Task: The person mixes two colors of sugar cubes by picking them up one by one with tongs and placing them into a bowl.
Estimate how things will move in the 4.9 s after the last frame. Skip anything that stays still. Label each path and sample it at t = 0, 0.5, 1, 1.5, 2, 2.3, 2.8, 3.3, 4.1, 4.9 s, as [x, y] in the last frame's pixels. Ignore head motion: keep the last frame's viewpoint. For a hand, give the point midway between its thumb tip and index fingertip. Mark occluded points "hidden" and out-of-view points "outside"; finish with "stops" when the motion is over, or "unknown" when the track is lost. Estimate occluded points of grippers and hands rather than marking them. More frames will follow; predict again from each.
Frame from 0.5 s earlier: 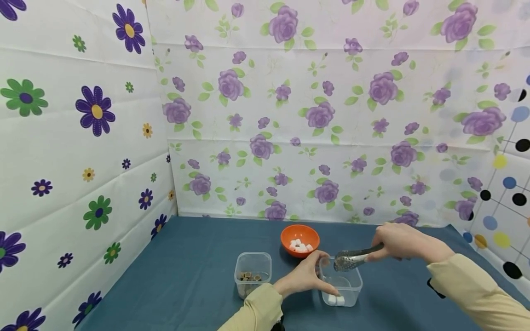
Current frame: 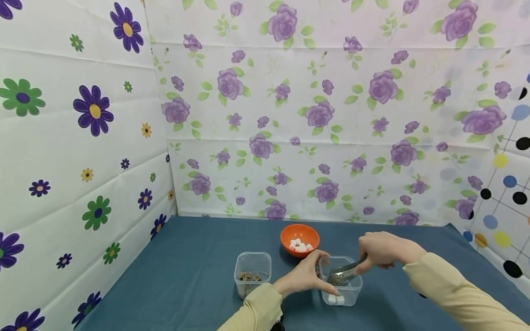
metal tongs: [348, 270] [345, 273] [343, 276] [349, 271] [362, 259] [362, 244] [348, 228] [330, 227] [326, 230] [356, 236]
white sugar cube: [331, 298] [331, 298] [332, 297] [331, 284] [341, 271] [340, 255] [328, 237] [312, 235] [308, 245] [308, 245]
right hand: [357, 270] [354, 274] [351, 276] [358, 272] [372, 261] [370, 248] [357, 233] [338, 231] [333, 233] [361, 242]

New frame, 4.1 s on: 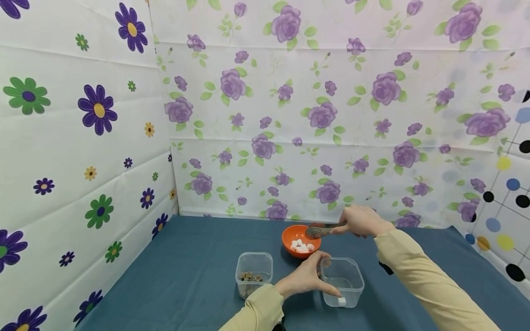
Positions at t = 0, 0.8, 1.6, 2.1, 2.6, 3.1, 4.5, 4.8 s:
metal tongs: [328, 231] [358, 238] [359, 263] [351, 274] [351, 277] [350, 279] [361, 268] [366, 254]
white sugar cube: [342, 302] [342, 302] [342, 302] [342, 302] [342, 302] [341, 300] [343, 281] [344, 266]
right hand: [335, 234] [363, 244] [366, 263] [361, 272] [358, 275] [355, 276] [370, 267] [375, 256]

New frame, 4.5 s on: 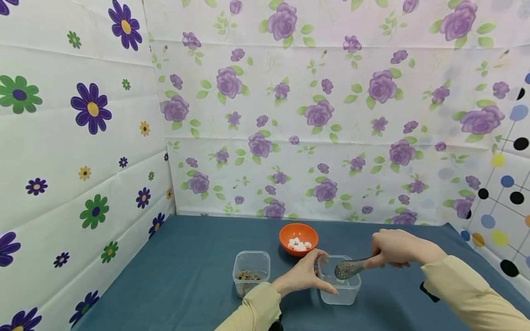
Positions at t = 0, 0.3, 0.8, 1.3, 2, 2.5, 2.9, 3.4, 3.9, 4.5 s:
metal tongs: [358, 266] [362, 252] [357, 233] [341, 230] [329, 232] [328, 232] [335, 230] [348, 235] stops
white sugar cube: [340, 279] [341, 264] [335, 240] [321, 234] [311, 239] [307, 245] hidden hidden hidden hidden
right hand: [367, 265] [372, 254] [366, 236] [350, 234] [336, 235] [334, 236] [342, 238] [351, 243] stops

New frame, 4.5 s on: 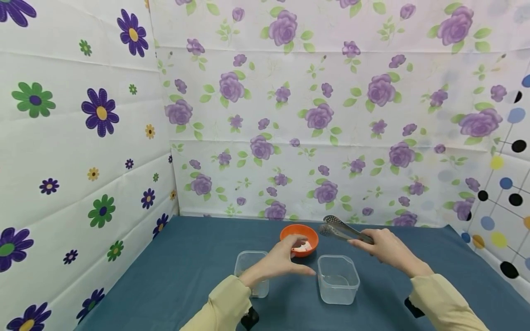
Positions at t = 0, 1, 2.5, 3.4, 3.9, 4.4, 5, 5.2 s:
metal tongs: [347, 233] [316, 242] [283, 251] [262, 259] [263, 261] [264, 261] stops
left hand: [306, 250] [249, 242] [246, 260] stops
right hand: [350, 244] [322, 248] [292, 257] [272, 258] [270, 257] [269, 256] [271, 253] [275, 253]

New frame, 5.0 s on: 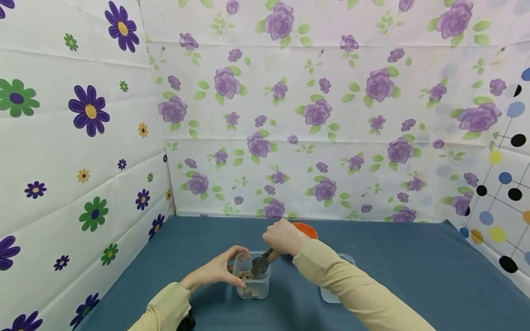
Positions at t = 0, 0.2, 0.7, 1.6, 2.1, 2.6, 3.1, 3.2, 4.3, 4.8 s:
metal tongs: [264, 259] [265, 258] [269, 255] [294, 238] [316, 229] [317, 231] [319, 232] [319, 232] [287, 244] [270, 255]
brown sugar cube: [256, 275] [254, 272] [251, 267] [273, 242] [298, 234] [299, 238] [301, 245] [301, 245] hidden hidden
right hand: [270, 253] [274, 254] [281, 255] [305, 243] [325, 234] [325, 235] [326, 237] [326, 237] [297, 247] [283, 255]

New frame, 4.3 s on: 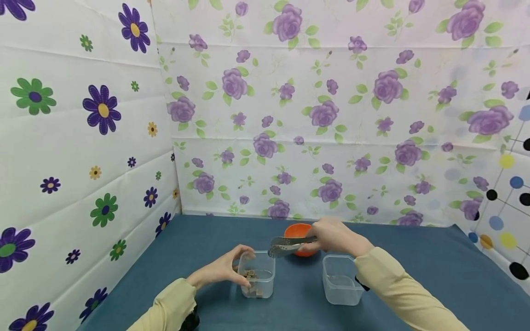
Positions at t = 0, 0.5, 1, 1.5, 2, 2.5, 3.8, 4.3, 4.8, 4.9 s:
metal tongs: [292, 245] [275, 255] [270, 259] [266, 263] [265, 264] [265, 263] [270, 259] [275, 255] [291, 243] [295, 240]
brown sugar cube: hidden hidden hidden hidden hidden hidden [254, 271] [255, 265] [270, 250] [275, 246]
right hand: [302, 248] [288, 255] [281, 260] [276, 260] [273, 262] [272, 260] [282, 260] [288, 256] [304, 248] [307, 247]

